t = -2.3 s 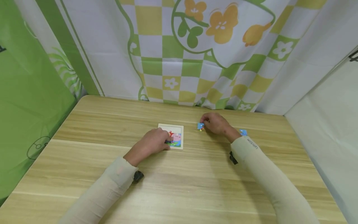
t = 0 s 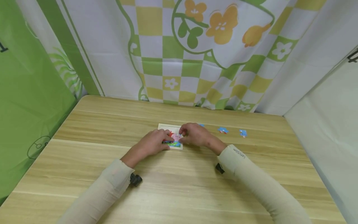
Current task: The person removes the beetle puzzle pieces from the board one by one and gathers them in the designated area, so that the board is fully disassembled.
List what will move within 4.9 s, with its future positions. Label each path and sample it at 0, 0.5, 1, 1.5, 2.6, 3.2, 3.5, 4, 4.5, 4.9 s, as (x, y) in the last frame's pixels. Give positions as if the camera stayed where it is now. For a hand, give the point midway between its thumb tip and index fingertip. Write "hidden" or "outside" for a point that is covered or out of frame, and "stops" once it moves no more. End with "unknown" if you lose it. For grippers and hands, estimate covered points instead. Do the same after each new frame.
pink puzzle piece: (177, 136) (177, 136) (176, 136) (177, 136) (176, 135) (184, 136) (194, 137) (209, 141) (226, 143) (240, 144)
right hand: (182, 137) (182, 137) (183, 132) (183, 133) (184, 133) (191, 134) (201, 135) (216, 137) (233, 140) (245, 140)

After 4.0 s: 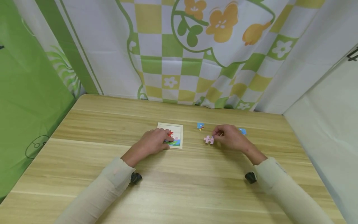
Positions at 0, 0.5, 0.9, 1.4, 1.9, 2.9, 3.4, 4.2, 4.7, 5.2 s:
pink puzzle piece: (209, 140) (226, 142) (239, 143) (243, 144) stops
right hand: (215, 136) (232, 139) (244, 139) (248, 141) (248, 141) (248, 143) (240, 140) (202, 135) (181, 135) (177, 136)

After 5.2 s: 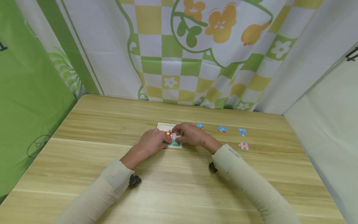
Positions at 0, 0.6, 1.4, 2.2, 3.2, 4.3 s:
red and yellow puzzle piece: (169, 134) (169, 133) (169, 133) (170, 132) (199, 137) (223, 140)
right hand: (177, 136) (177, 136) (175, 131) (177, 131) (205, 134) (228, 137)

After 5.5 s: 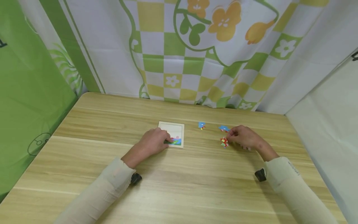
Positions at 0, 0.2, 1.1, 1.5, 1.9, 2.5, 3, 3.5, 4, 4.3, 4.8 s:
blue and red puzzle piece: hidden hidden (164, 133) (164, 133) (164, 133) (164, 133) (164, 133) (164, 133) (171, 131) (178, 132) (191, 137)
right hand: (229, 138) (228, 137) (199, 132) (183, 132) (173, 130) (170, 132) (170, 129) (169, 130) (176, 128) (184, 129) (196, 133)

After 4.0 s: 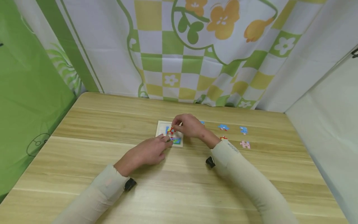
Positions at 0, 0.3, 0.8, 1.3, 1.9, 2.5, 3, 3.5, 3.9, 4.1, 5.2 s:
blue and red puzzle piece: (170, 131) (177, 132) (190, 136) (199, 138) stops
right hand: (175, 127) (183, 128) (196, 133) (205, 135) (207, 135) (207, 135) (200, 134) (185, 139) (182, 140) (182, 141) (183, 137)

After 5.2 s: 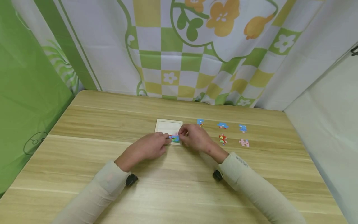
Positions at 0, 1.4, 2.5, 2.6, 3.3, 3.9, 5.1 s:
blue and green puzzle piece: (176, 138) (217, 146) (246, 158) stops
right hand: (182, 135) (223, 143) (252, 154) (252, 154) (251, 154) (251, 154) (212, 140)

